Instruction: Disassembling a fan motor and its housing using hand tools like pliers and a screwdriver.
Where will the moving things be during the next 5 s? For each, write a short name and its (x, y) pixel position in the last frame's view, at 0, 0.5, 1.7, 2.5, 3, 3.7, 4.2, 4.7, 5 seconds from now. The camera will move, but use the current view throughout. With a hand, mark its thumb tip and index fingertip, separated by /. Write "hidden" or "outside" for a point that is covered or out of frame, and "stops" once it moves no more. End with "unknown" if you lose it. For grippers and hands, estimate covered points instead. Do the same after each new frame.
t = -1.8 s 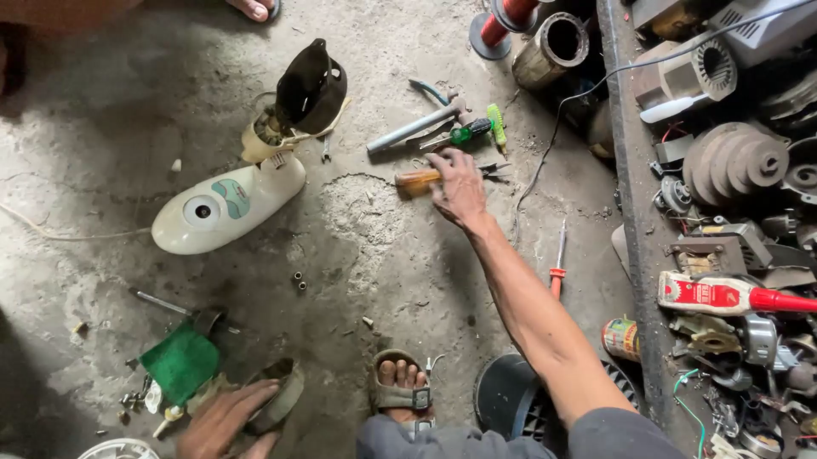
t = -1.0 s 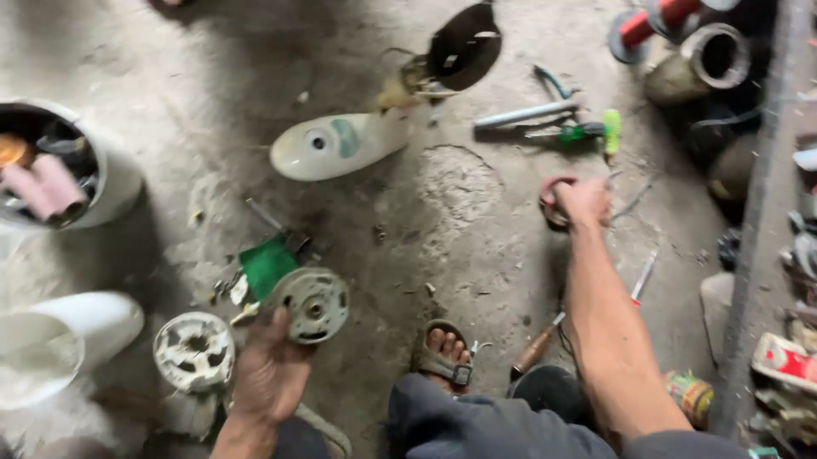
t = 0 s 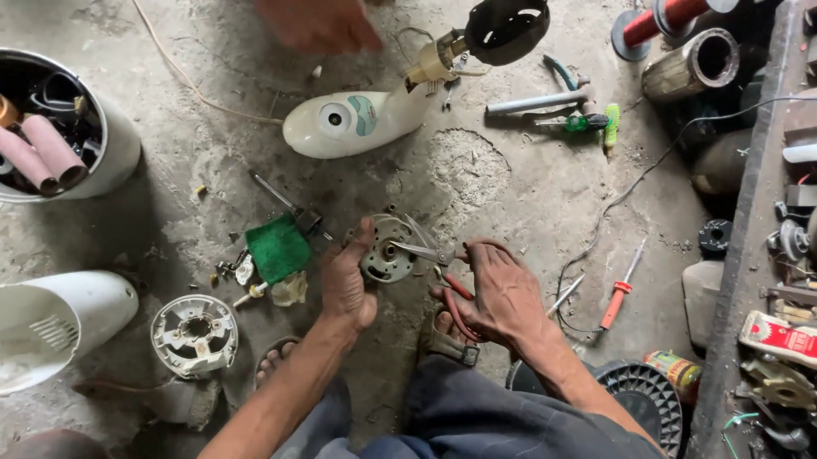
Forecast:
red-handled scissors: (456, 272) (453, 277) (447, 278) (446, 280) (446, 285) (448, 291) (476, 252) (465, 275) (452, 273)
left hand: (367, 222)/(375, 228) (375, 219)/(372, 239) (364, 213)/(362, 244) (362, 219)/(362, 245) (362, 222)/(365, 241) (369, 221)/(365, 243) (379, 226)/(375, 252) (363, 227)/(371, 248) (362, 226)/(364, 265)
right hand: (433, 281)/(463, 255) (452, 290)/(466, 274) (449, 293)/(460, 279) (453, 298)/(464, 278) (453, 307)/(464, 281) (442, 316)/(463, 300) (435, 273)/(446, 262) (451, 273)/(471, 250) (445, 290)/(464, 264)

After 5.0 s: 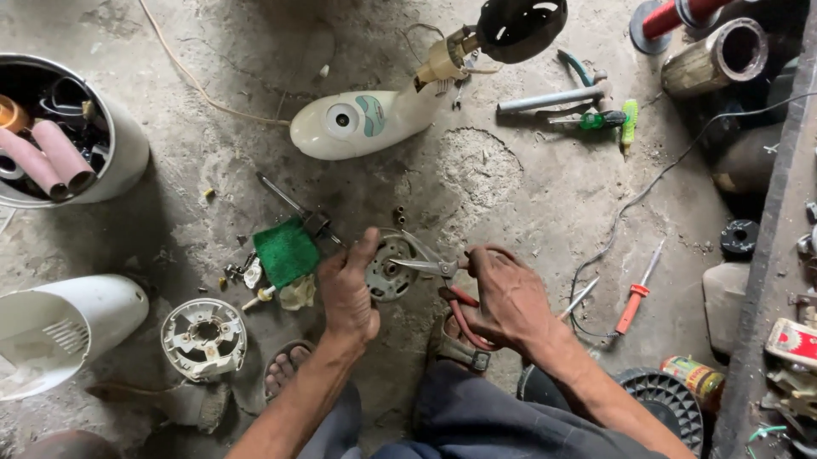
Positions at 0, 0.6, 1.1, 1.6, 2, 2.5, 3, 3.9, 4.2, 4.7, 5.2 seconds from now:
round metal motor end cover: (388, 266) (385, 276) (385, 273) (383, 278) (410, 294) (385, 272) (381, 279) (389, 285) (388, 289) (385, 287) (404, 269)
red-handled scissors: (460, 280) (457, 287) (458, 298) (463, 302) (459, 256) (467, 273) (459, 285) (463, 300) (466, 307) (472, 297) (516, 237)
left hand: (366, 236)/(369, 276) (372, 238)/(371, 235) (368, 246)/(372, 250) (367, 250)/(374, 268) (412, 249)/(417, 257) (366, 244)/(372, 253) (364, 244)/(373, 256) (372, 265)/(380, 288) (366, 258)/(369, 281) (365, 254)/(370, 264) (369, 243)/(390, 235)
right hand: (452, 298)/(471, 270) (455, 299)/(468, 284) (462, 324)/(474, 298) (461, 330)/(477, 302) (424, 284)/(436, 265) (456, 289)/(480, 260) (467, 299)/(475, 278) (462, 319)/(476, 296) (466, 327)/(476, 304) (476, 323)/(479, 298) (399, 325)/(414, 236)

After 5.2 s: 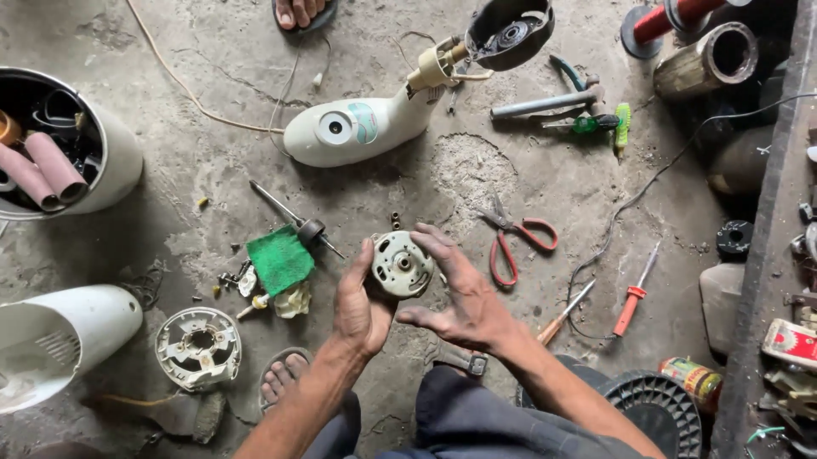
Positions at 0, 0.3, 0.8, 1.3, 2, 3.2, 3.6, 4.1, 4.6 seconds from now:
round metal motor end cover: (401, 264) (408, 266) (404, 275) (412, 271) (432, 262) (428, 255) stops
small metal bushing retainer cap: hidden hidden hidden (366, 306) (352, 314) hidden hidden hidden hidden
dark ring washer: hidden hidden hidden hidden hidden (372, 277) (369, 275) (357, 268) (357, 268)
left hand: (367, 240)/(388, 234) (372, 250)/(397, 244) (389, 278)/(394, 258) (358, 301)/(360, 294) (342, 306)/(342, 299) (375, 275)/(374, 269) (381, 291)/(380, 281) (364, 301)/(367, 285) (365, 299)/(366, 286)
right hand: (396, 319)/(411, 232) (397, 309)/(411, 245) (394, 319)/(419, 247) (397, 303)/(426, 247) (461, 248)/(439, 243) (448, 272)/(448, 266) (455, 271)/(457, 262) (495, 279)/(495, 264) (483, 291)/(482, 281)

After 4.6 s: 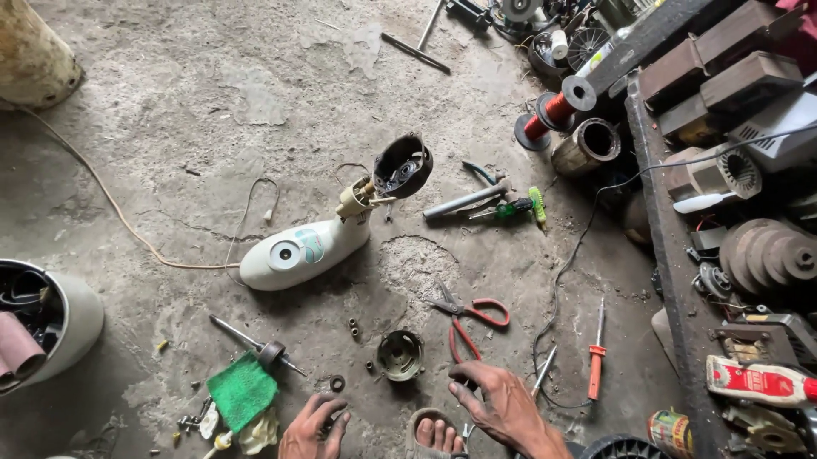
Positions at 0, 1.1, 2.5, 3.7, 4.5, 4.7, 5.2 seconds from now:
round metal motor end cover: (400, 354) (400, 354) (400, 354) (400, 354) (381, 405) (338, 438) (316, 433)
short metal pipe: hidden hidden (300, 7) (470, 253) (438, 284) stops
left hand: (345, 419)/(344, 405) (178, 189)/(154, 176) (240, 206)/(215, 194) (218, 174)/(212, 162) outside/(317, 439) (337, 452)/(331, 417) (308, 457)/(303, 417)
right hand: (455, 388)/(453, 376) (433, 56)/(430, 44) (270, 4)/(284, 16) (442, 255)/(447, 234) (386, 393)/(390, 389) (354, 365)/(357, 357) (341, 354)/(348, 345)

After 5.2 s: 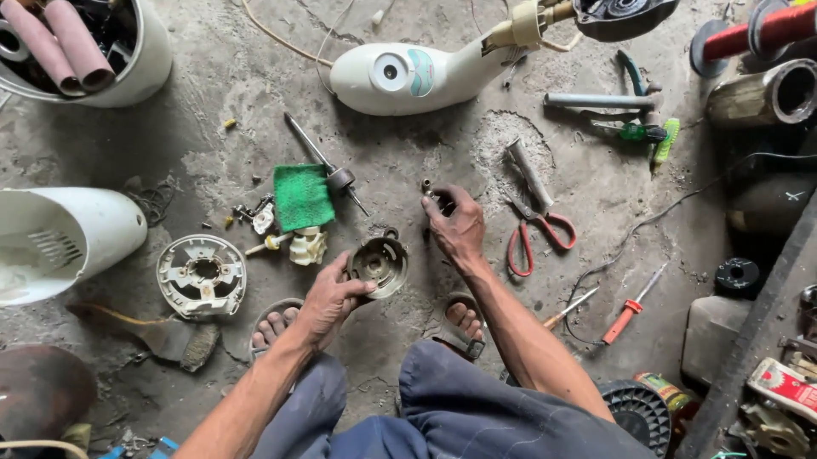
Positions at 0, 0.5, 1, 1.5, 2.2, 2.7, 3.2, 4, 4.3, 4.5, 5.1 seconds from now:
round metal motor end cover: (379, 265) (369, 260) (299, 244) (301, 250) (324, 262) (328, 267) (300, 252) (301, 255) (300, 260) (317, 264) (332, 270)
dark ring washer: (386, 234) (384, 234) (381, 235) (385, 232) (336, 254) hidden hidden hidden hidden hidden hidden
small round metal bushing: (429, 195) hidden hidden hidden hidden hidden hidden hidden (305, 254) (321, 258) hidden
left hand: (379, 284)/(371, 244) (366, 291)/(366, 243) (303, 243)/(294, 226) (303, 252)/(293, 237) (322, 285)/(323, 250) (324, 288)/(326, 254) (300, 250)/(290, 234) (300, 256)/(289, 238) (302, 269)/(298, 244) (308, 281)/(310, 249) (322, 291)/(327, 260)
right hand: (421, 199)/(430, 193) (370, 268)/(368, 253) (381, 258)/(376, 246) (384, 241)/(377, 230) (341, 258)/(334, 259) (327, 276)/(321, 262) (352, 269)/(348, 260) (361, 296)/(359, 278) (366, 274)/(363, 270) (346, 264)/(344, 258) (327, 281)/(324, 261)

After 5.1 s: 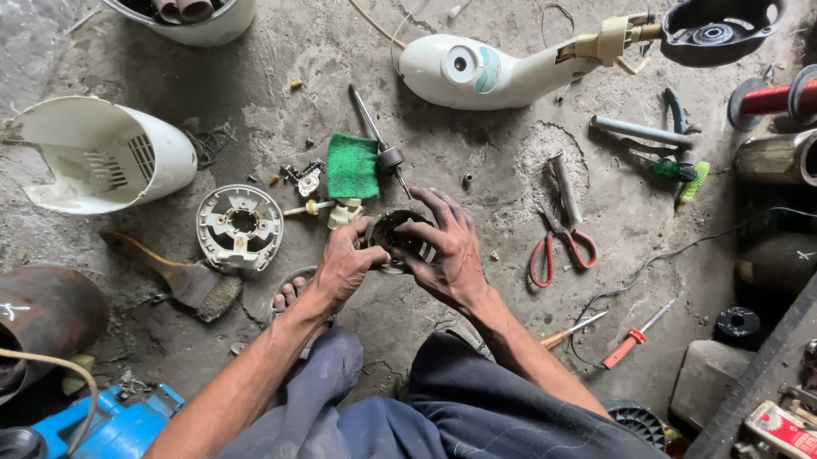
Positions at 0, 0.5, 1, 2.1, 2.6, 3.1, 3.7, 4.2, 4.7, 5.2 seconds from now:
round metal motor end cover: (398, 241) (388, 236) (376, 231) (387, 229) (387, 231) (403, 242) (405, 245) (402, 243) (402, 244) (398, 248)
small metal bushing retainer cap: hidden hidden hidden (434, 241) (455, 233) (399, 239) (403, 243) (401, 242) hidden hidden
left hand: (388, 258)/(393, 231) (395, 234)/(386, 215) (385, 231)/(372, 214) (362, 198)/(375, 199) (360, 201)/(373, 206) (387, 210)/(393, 212) (390, 210)/(397, 216) (396, 233)/(396, 223) stops
right hand: (393, 250)/(396, 230) (423, 237)/(422, 226) (440, 237)/(436, 237) (430, 251)/(440, 235) (441, 241)/(459, 221) (393, 251)/(404, 223) (395, 254)/(408, 227) (420, 245)/(435, 213) (404, 248)/(413, 234) (401, 249)/(412, 236)

